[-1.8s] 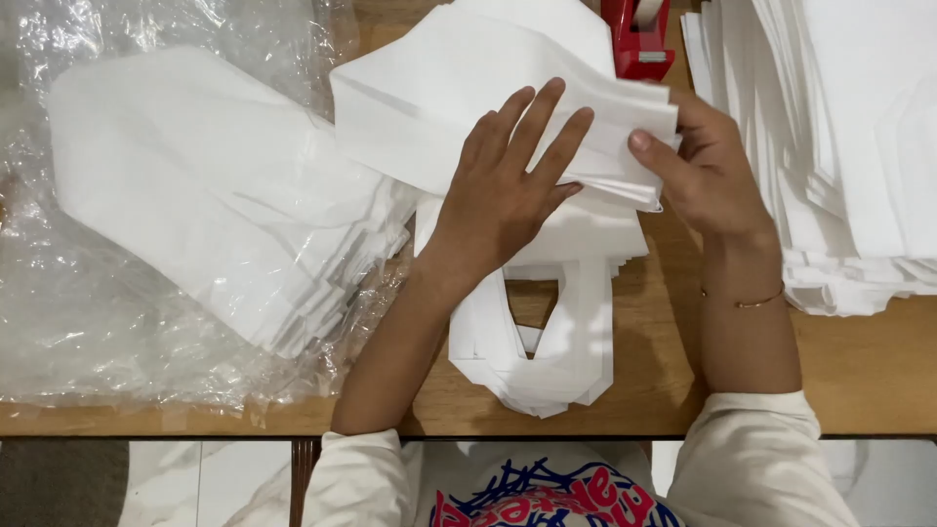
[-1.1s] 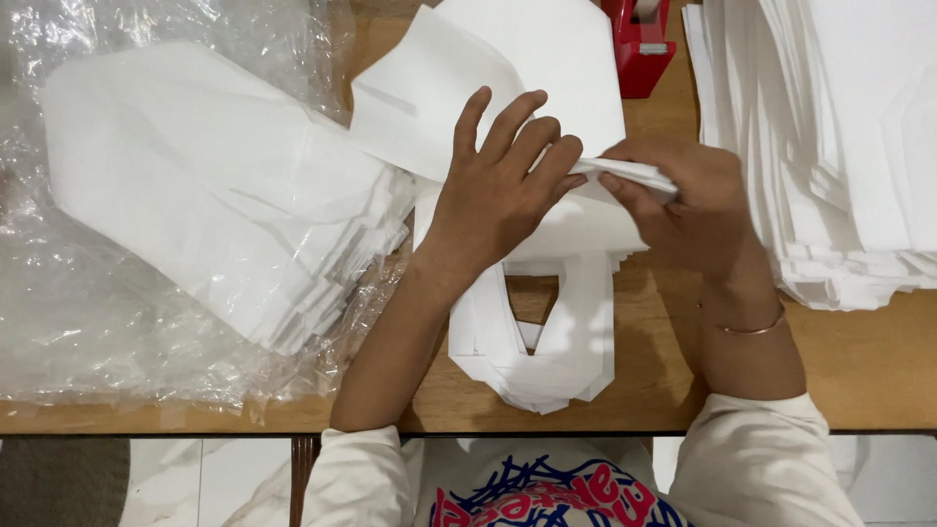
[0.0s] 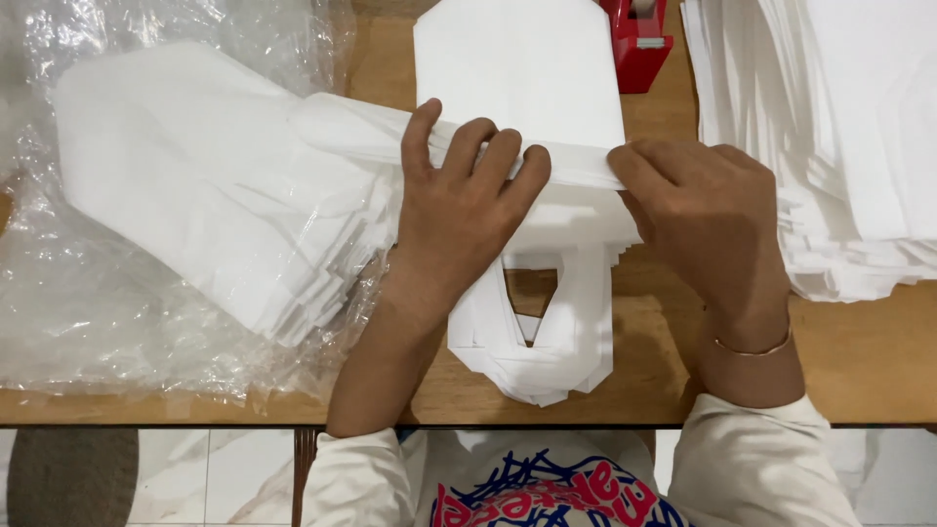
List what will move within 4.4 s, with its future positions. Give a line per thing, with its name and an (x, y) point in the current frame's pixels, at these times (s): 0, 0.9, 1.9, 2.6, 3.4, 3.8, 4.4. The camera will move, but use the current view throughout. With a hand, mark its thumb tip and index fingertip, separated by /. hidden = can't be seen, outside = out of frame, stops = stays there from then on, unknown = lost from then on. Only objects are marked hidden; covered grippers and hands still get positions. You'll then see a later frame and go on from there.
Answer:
bunch of white fabric tote bags: (549, 158) (523, 266) (260, 207) (245, 247) (236, 212) (235, 208) (223, 203)
clear plastic sack of white tote bags: (227, 190) (209, 245) (173, 278) (224, 239) (210, 237) (212, 231) (200, 228)
left hand: (492, 139)/(522, 164) (310, 307)/(327, 310) (337, 285)/(334, 247) (351, 316)/(346, 330) (358, 325)/(348, 301) (361, 332)/(356, 305) (355, 315)/(356, 295)
right hand: (654, 145)/(639, 177) (602, 259)/(566, 209) (259, 179)/(319, 198) (367, 261)/(338, 197) (371, 285)/(321, 264) (361, 258)/(305, 258) (374, 241)/(299, 246)

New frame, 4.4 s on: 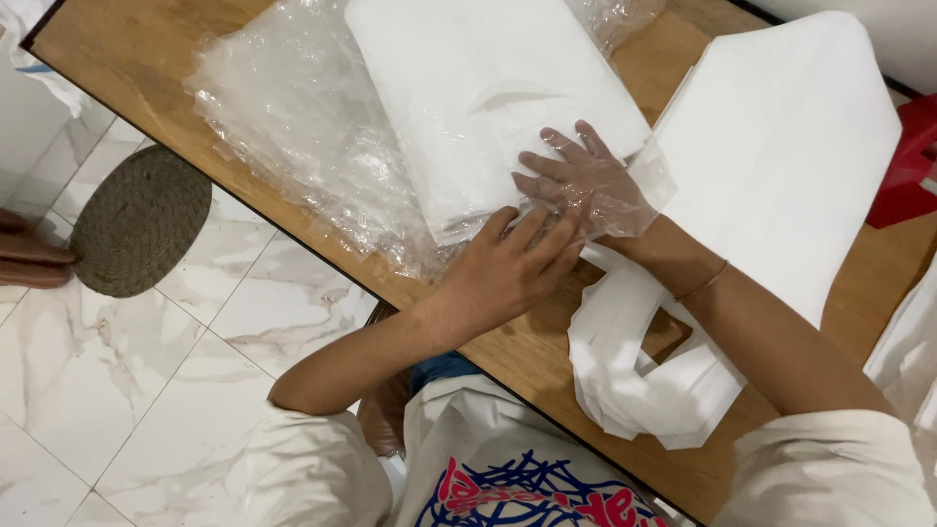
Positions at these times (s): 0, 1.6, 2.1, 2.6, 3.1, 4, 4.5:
bunch of white fabric tote bags: (490, 95) (450, 88) (451, 79) (455, 64) stops
clear plastic sack of white tote bags: (490, 105) (450, 110) (456, 99) (461, 86) (463, 76) stops
left hand: (561, 256)/(575, 241) (478, 279)/(482, 251) (450, 255)/(436, 237) (445, 229)/(441, 197) (580, 315)/(577, 279) (698, 202)/(680, 181) (683, 199)/(685, 180)
right hand: (559, 203)/(504, 168) (451, 230)/(459, 169) (477, 238)/(483, 217) (492, 224)/(509, 198) (580, 302)/(578, 282) (837, 298)/(867, 292) (856, 342)/(871, 314)

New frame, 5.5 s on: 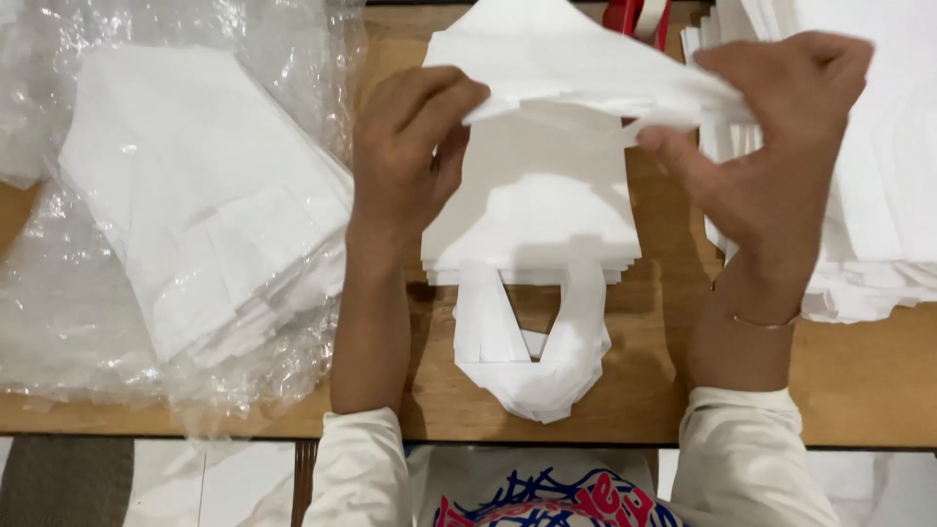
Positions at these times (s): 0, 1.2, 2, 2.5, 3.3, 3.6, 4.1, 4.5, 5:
bunch of white fabric tote bags: (571, 70) (492, 132) (477, 128) (605, 134) (569, 145) (540, 137) (497, 150) (452, 264) (373, 388)
clear plastic sack of white tote bags: (205, 209) (205, 209) (205, 209) (205, 209) (205, 209) (205, 209) (205, 209) (205, 209) (252, 263)
left hand: (443, 108)/(474, 93) (554, 208)/(590, 175) (537, 131)/(566, 129) (532, 145)/(493, 134) (464, 141)/(499, 147) (407, 136)/(454, 124) (437, 129)/(442, 109) (247, 347)/(278, 307) (160, 258)/(153, 281)
right hand: (631, 126)/(690, 66) (641, 66)/(634, 46) (565, 187)/(560, 159) (728, 159)/(744, 132) (651, 140)/(635, 158) (634, 140)/(628, 152) (576, 178)/(588, 173) (529, 262)/(529, 255) (448, 377)/(418, 324)

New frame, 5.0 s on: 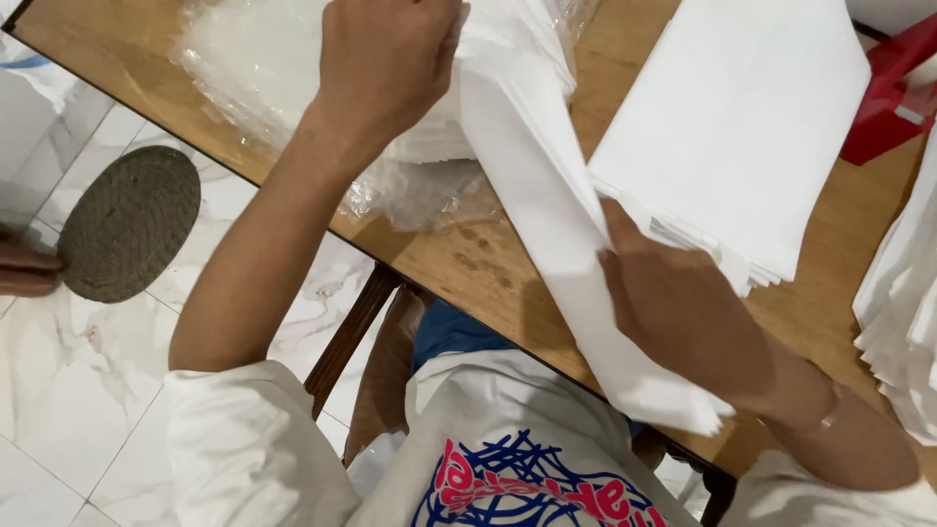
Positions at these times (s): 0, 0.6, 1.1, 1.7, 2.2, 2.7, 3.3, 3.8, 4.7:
bunch of white fabric tote bags: (564, 220) (451, 59) (456, 87) (461, 72) (454, 43) (446, 25) (446, 4) (449, 1) (445, 36)
clear plastic sack of white tote bags: (468, 81) (441, 48) (452, 66) (460, 55) (453, 49) (447, 39) (449, 20) (454, 22) (451, 58)
left hand: (445, 10)/(430, 26) (432, 76)/(450, 81) (499, 274)/(503, 206) (516, 218)/(517, 175) (494, 180)/(500, 132) (475, 164)/(460, 102) (431, 260)/(463, 203) outside outside
right hand: (606, 261)/(603, 202) (448, 94)/outside (533, 117)/(537, 81) (548, 172)/(546, 131) (527, 186)/(509, 151) (513, 152)/(509, 107) (544, 196)/(503, 175) outside outside

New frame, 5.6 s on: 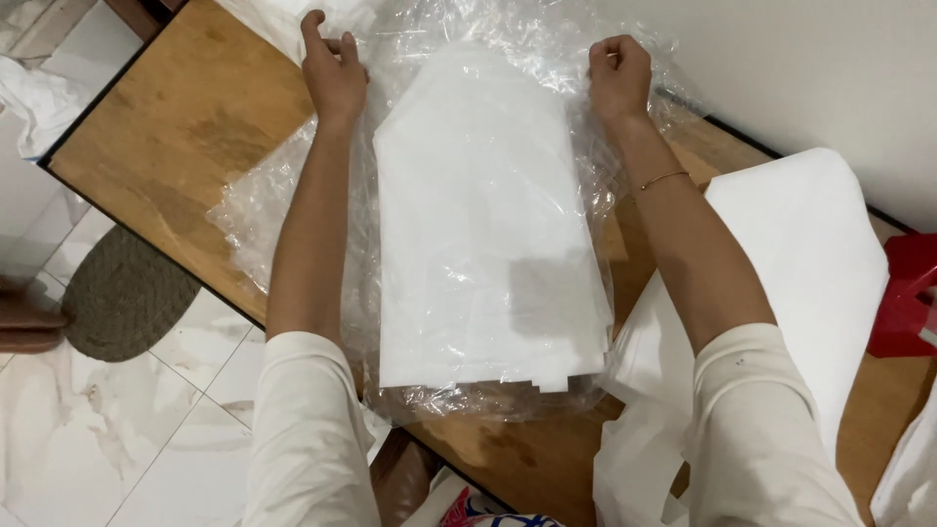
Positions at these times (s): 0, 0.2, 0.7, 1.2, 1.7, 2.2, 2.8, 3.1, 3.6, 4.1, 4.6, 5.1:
bunch of white fabric tote bags: (488, 227) (490, 238) (490, 238) (490, 238) (490, 238) (490, 238) (490, 238) (490, 238) (487, 239) (488, 230) (490, 233) (502, 214)
clear plastic sack of white tote bags: (488, 227) (487, 230) (487, 230) (491, 264) (496, 229) (489, 237) (493, 249) (494, 246) (492, 244) (489, 241) (491, 247) (501, 229)
left hand: (345, 41)/(329, 19) (364, 92)/(329, 68) (365, 197)/(344, 180) (502, 402)/(491, 390) (496, 424)/(492, 412) (485, 424)/(482, 415) (505, 431)/(500, 427) (528, 450)/(526, 433) (515, 397)/(494, 337) (514, 394)/(490, 350) (509, 385)/(495, 343) (724, 437)/(731, 389)
right hand: (594, 53)/(591, 59) (585, 113)/(598, 96) (614, 193)/(619, 177) (513, 454)/(508, 434) (489, 417)/(503, 391) (479, 368)/(482, 342) (497, 363)/(493, 339) (507, 362)/(500, 341) (570, 350)/(539, 320) (523, 367)/(532, 352) (525, 378)/(535, 367) (821, 435)/(833, 418)

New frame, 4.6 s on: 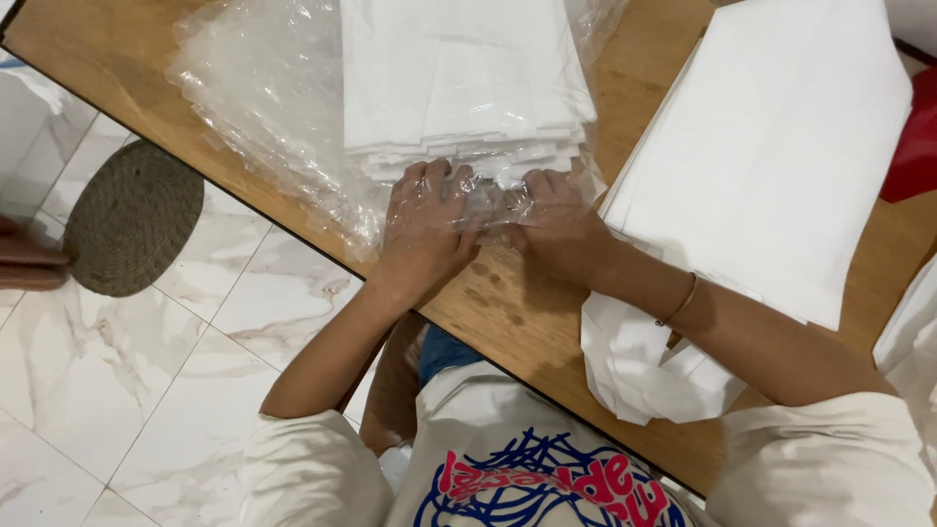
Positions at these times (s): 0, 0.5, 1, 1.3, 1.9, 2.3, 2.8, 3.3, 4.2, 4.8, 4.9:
bunch of white fabric tote bags: (466, 51) (472, 22) stops
bunch of white fabric tote bags: (761, 146) (761, 146) (771, 158) (780, 154) outside outside (901, 84) (897, 111) (918, 101) (740, 121) (747, 116)
clear plastic sack of white tote bags: (468, 70) (470, 41) stops
left hand: (491, 218)/(474, 175) (718, 246)/(728, 196) (702, 173)/(675, 136) (712, 167)/(690, 138) (797, 184)/(862, 71) (817, 67)/(892, 40) (882, 82)/(916, 110) (901, 188)/(917, 125) outside (751, 209)/(802, 225) (762, 208)/(808, 222)
right hand: (511, 230)/(522, 219) (824, 240)/(839, 222) (832, 270)/(857, 264) (838, 290)/(843, 269) outside outside (908, 239)/outside outside outside outside outside

